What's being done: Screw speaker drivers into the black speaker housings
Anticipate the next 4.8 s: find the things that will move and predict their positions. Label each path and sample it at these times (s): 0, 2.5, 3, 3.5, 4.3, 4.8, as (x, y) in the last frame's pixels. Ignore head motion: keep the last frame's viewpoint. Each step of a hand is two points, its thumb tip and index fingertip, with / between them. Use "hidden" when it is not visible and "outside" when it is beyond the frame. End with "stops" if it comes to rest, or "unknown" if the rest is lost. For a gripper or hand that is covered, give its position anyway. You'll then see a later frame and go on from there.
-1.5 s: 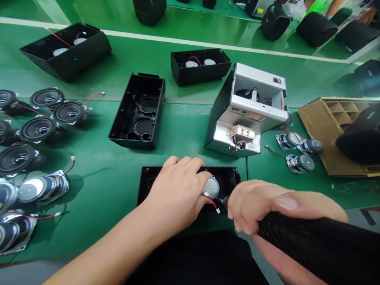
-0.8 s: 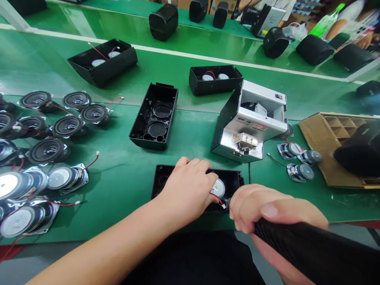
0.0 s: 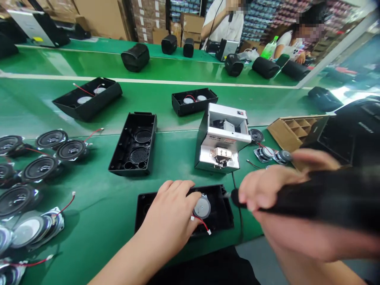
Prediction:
black electric screwdriver: (315, 198) (198, 176) (246, 154) (302, 127) (267, 172) (236, 172)
left hand: (195, 214)/(200, 200) (185, 246)/(175, 193) (178, 201)/(185, 201) (185, 196)/(186, 205) (185, 203)/(182, 166) (169, 241)/(155, 190)
right hand: outside/(290, 154) (230, 185)/(189, 158) unknown

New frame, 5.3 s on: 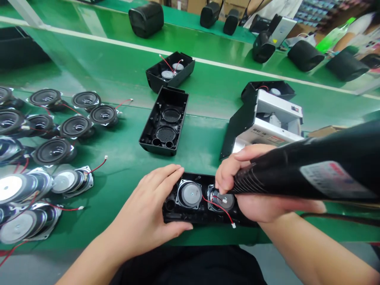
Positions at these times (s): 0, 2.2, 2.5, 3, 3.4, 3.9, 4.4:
black electric screwdriver: (306, 166) (318, 247) (290, 237) (303, 283) outside outside hidden
left hand: (186, 220)/(185, 172) (196, 224)/(193, 181) (197, 225)/(193, 182) (195, 227)/(193, 184) (193, 229)/(191, 185) (193, 231)/(190, 186) (183, 198)/(194, 184)
right hand: (331, 215)/(244, 156) (341, 224)/(328, 215) (317, 220)/(295, 208) unknown

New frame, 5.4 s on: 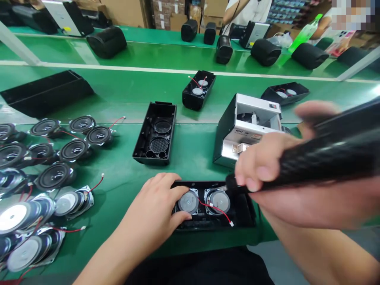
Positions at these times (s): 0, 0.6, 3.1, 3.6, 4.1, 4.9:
black electric screwdriver: (312, 158) (251, 148) hidden hidden hidden (285, 165)
left hand: (183, 212)/(188, 194) (186, 214)/(190, 193) (186, 212)/(191, 194) (186, 215)/(190, 197) (181, 209)/(189, 193) (190, 236)/(170, 175)

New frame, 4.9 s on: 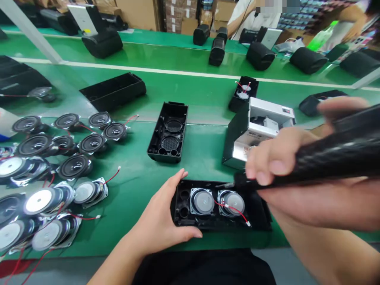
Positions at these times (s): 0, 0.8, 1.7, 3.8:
black electric screwdriver: (315, 158) (210, 160) (227, 157) (216, 254)
black speaker housing with two drivers: (220, 206) (209, 208) (214, 203) (207, 206)
left hand: (200, 231)/(182, 171) (205, 243)/(186, 171) (205, 235)/(190, 174) (205, 243)/(186, 170)

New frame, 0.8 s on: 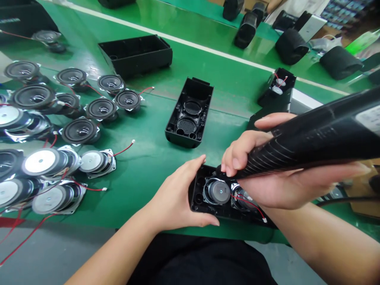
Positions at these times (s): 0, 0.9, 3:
black electric screwdriver: (309, 139) (316, 141) (292, 258)
left hand: (219, 231)/(209, 156) (219, 224)/(210, 160) (216, 230)/(207, 155)

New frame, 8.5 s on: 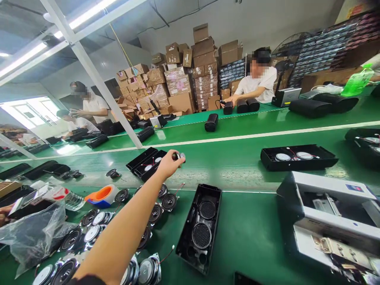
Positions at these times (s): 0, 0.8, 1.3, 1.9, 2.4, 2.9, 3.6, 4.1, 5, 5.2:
speaker driver with red wire: (177, 157) hidden hidden outside outside outside outside outside outside outside
speaker driver with red wire: (113, 173) (114, 173) hidden hidden outside outside outside outside outside outside
left hand: (193, 163)/(190, 160) (133, 163)/(129, 160) unknown

